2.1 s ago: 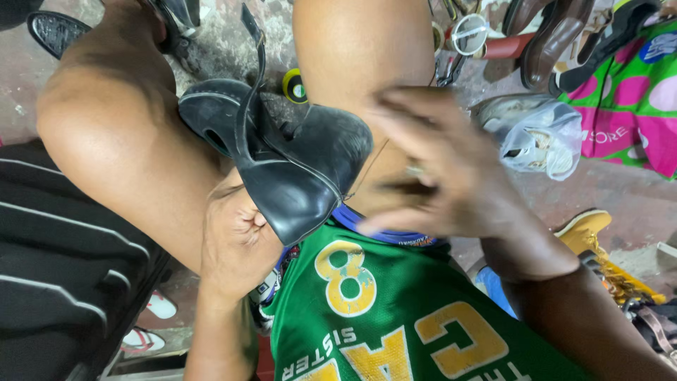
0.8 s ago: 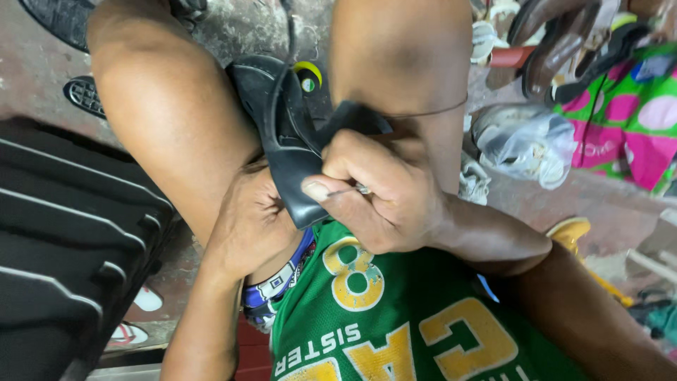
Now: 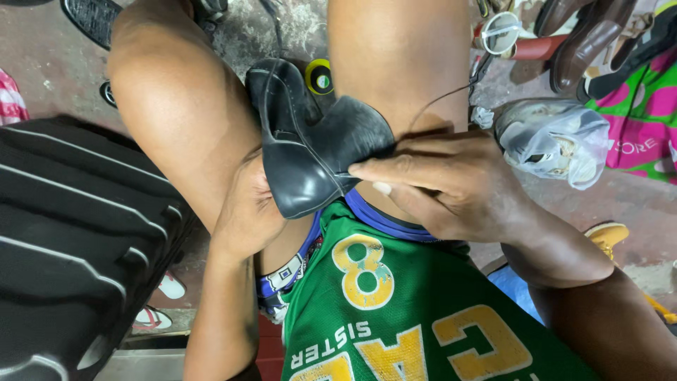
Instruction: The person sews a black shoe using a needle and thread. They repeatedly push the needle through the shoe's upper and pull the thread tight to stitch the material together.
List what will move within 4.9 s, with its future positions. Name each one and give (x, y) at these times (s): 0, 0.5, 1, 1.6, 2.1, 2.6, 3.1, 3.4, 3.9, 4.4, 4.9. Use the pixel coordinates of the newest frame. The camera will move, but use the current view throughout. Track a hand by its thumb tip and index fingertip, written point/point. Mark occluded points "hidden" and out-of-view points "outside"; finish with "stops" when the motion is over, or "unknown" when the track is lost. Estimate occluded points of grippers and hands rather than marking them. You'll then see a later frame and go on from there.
black heeled shoe: (309, 143) (306, 145) (300, 141) (298, 143) (299, 139) (293, 134) (292, 133) (294, 129) (300, 132) (296, 139) (291, 141)
sewing awl needle: (354, 175) (353, 180) (346, 180) (344, 182) (341, 181) (336, 177) (341, 173) (354, 169) (379, 163) (407, 159) (386, 166)
black thread: (428, 105) (428, 105) (428, 105) (428, 105) (428, 105) (428, 105) (358, 131) (315, 146) (243, 173) (434, 91) (409, 93)
left hand: (311, 184)/(312, 174) (315, 185)/(314, 169) (309, 183)/(314, 167) (301, 183)/(311, 168) (302, 174)/(307, 160) (300, 172)/(304, 161) (295, 171)/(301, 163) (302, 169)/(300, 163) (210, 209)/(222, 204) (308, 193)/(305, 162) (215, 222)/(234, 222)
right hand: (385, 180)/(362, 167) (396, 185)/(356, 172) (409, 191)/(351, 172) (417, 185)/(350, 168) (406, 198)/(353, 179) (372, 185)/(362, 179) (361, 170)/(364, 166) (354, 168)/(346, 169) (396, 167)/(394, 160) (403, 168)/(400, 158) (386, 179)/(382, 166)

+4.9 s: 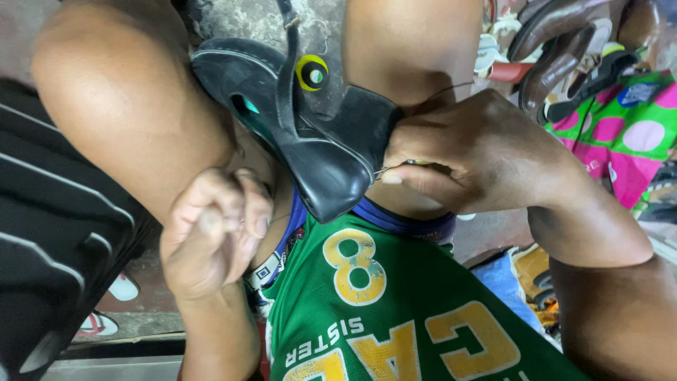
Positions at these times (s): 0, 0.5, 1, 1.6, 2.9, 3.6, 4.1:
black heeled shoe: (307, 129) (306, 139) (299, 139) (295, 139) (302, 129) (315, 131) (319, 130)
sewing awl needle: (404, 164) (372, 185) (363, 184) (351, 174) (359, 168) (350, 163) (376, 172)
black thread: (444, 90) (438, 95) (425, 92) (419, 89) (409, 101) (434, 96) (336, 187)
left hand: (221, 208)/(242, 210) (313, 200)/(319, 198) (320, 204)/(322, 200) (314, 198)/(321, 186) (340, 188)/(331, 182) (348, 186)/(335, 180) (302, 188)/(291, 182)
right hand: (402, 177)/(400, 163) (397, 193)/(397, 182) (393, 191)/(379, 175) (381, 171)/(390, 162) (371, 174)/(416, 150) (360, 172)/(410, 148) (337, 196)/(391, 160)

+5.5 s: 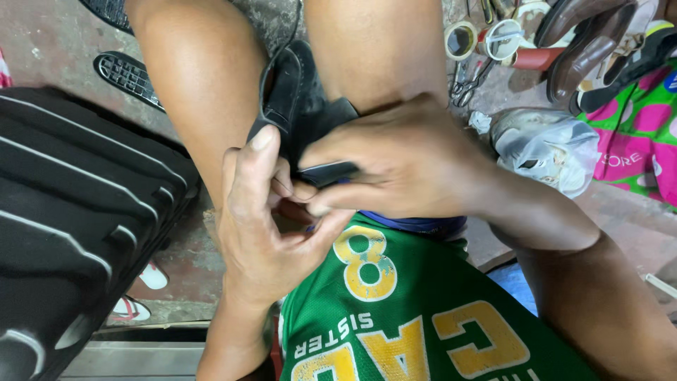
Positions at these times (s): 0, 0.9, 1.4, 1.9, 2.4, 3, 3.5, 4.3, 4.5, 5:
black heeled shoe: (296, 111) (296, 111) (310, 130) (282, 114) (289, 113) (278, 133) (299, 133) (295, 134) (295, 132) (292, 128)
sewing awl needle: (333, 165) (328, 202) (379, 138) (402, 169) (388, 163) (366, 173) (391, 172) (375, 188) (390, 178) (375, 165)
black thread: hidden (378, 56) (398, 48) (386, 48) (228, 171) (367, 42) (380, 53) (384, 41) (428, 94) (406, 100)
left hand: (353, 198)/(265, 124) (337, 205)/(240, 124) (288, 174)/(266, 132) (334, 194)/(315, 180) (147, 179)/(138, 225) (306, 192)/(303, 182) (316, 186)/(305, 182) (302, 191)/(308, 164) (304, 194)/(311, 160) (318, 193)/(322, 177)
right hand: (319, 195)/(312, 159) (345, 189)/(317, 149) (344, 200)/(338, 103) (352, 193)/(357, 133) (357, 178)/(346, 127) (345, 192)/(322, 141) (374, 215)/(357, 109) (369, 194)/(368, 181) (383, 193)/(378, 175) (338, 173)/(367, 189)

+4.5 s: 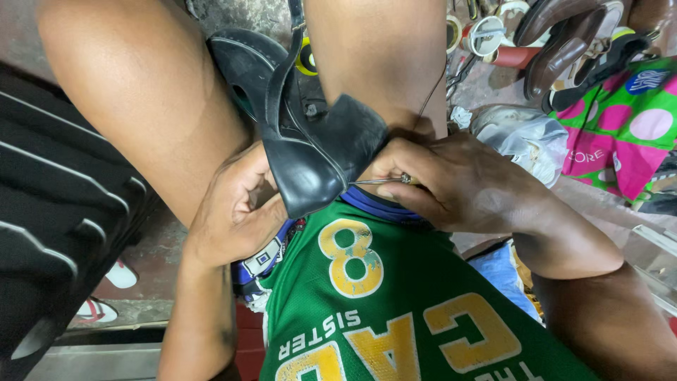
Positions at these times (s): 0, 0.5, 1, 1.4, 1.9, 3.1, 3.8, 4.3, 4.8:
black heeled shoe: (298, 129) (294, 124) (279, 122) (300, 125) (297, 129) (291, 128) (273, 126) (281, 123) (286, 126)
sewing awl needle: (391, 180) (386, 169) (338, 117) (464, 169) (348, 178) (335, 179) (339, 174) (347, 165) (361, 165)
black thread: (432, 93) (415, 100) (427, 103) (385, 93) (385, 93) (385, 93) (385, 93) (389, 83) (392, 88)
left hand: (303, 195)/(311, 158) (317, 193)/(321, 176) (320, 188)/(315, 174) (309, 188)/(308, 165) (300, 178)/(305, 161) (298, 171)/(303, 155) (124, 234)/(113, 221) (284, 179)/(280, 162) (237, 181)/(229, 173)
right hand: (384, 195)/(379, 175) (348, 177)/(375, 194) (305, 125)/(344, 150) (406, 150)/(392, 131) (379, 184)/(358, 168) (373, 181)/(357, 176) (357, 181)/(359, 174) (360, 175)/(367, 162) (374, 170)/(378, 160)

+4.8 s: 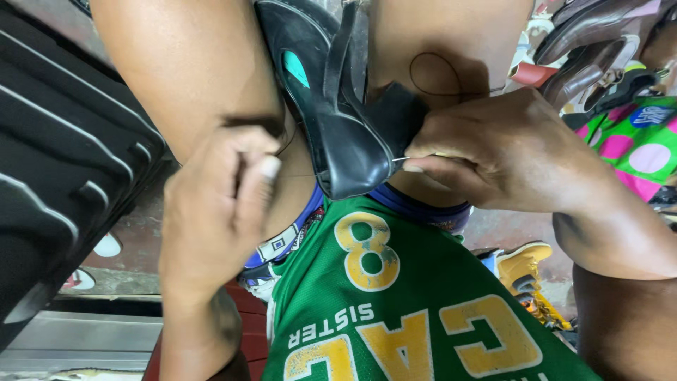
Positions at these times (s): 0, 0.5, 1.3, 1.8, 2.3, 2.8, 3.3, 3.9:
sewing awl needle: (402, 159) (402, 161) (382, 165) (382, 160) (384, 169) (383, 164) (407, 155) (429, 161)
black thread: (444, 85) (451, 85) (424, 82) (421, 85) (419, 91) (422, 79) (418, 86) (408, 88)
left hand: (274, 157)/(265, 148) (257, 187)/(268, 191) (329, 168)/(340, 165) (328, 165)/(338, 165) (329, 177)/(341, 168) (328, 171)/(343, 168) (330, 170)/(346, 162) (373, 226)/(353, 197)
right hand: (415, 165)/(422, 156) (415, 170)/(424, 157) (419, 183)/(403, 166) (428, 182)/(419, 164) (428, 205)/(429, 170) (420, 186)/(412, 166) (416, 159)/(461, 135) (411, 181)/(470, 150)

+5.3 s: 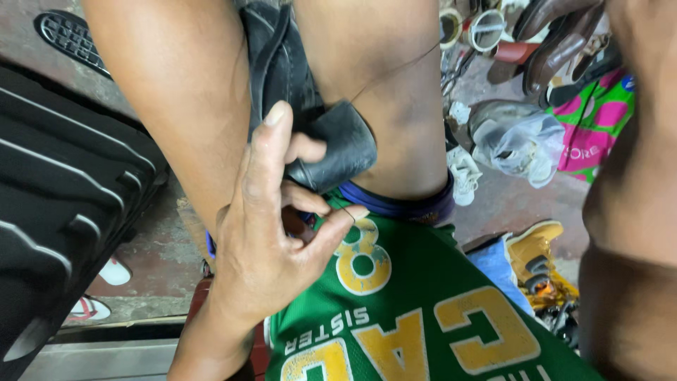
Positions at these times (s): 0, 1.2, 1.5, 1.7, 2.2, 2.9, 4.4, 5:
black heeled shoe: (301, 111) (309, 111) (311, 102) (309, 108) (316, 116) (313, 121) (310, 91) (303, 94)
sewing awl needle: hidden (385, 164) (374, 169) (383, 164) (398, 172) (437, 160) (488, 61) (363, 161)
black thread: (394, 72) (420, 66) (243, 188) (249, 185) (425, 62) (391, 171) (431, 79) (421, 76)
left hand: (358, 207)/(269, 103) (288, 180)/(258, 197) (182, 188)/(168, 229) (196, 180)/(192, 183) (324, 180)/(331, 168) (312, 166)/(272, 188) (300, 157)/(311, 142) (301, 150)/(312, 135)
right hand: (451, 141)/(440, 118) (354, 196)/(347, 133) (339, 188)/(347, 129) (352, 191)/(355, 131) (368, 200)/(364, 136) (415, 171)/(417, 151) (497, 85)/(470, 79) (404, 165)/(373, 149)

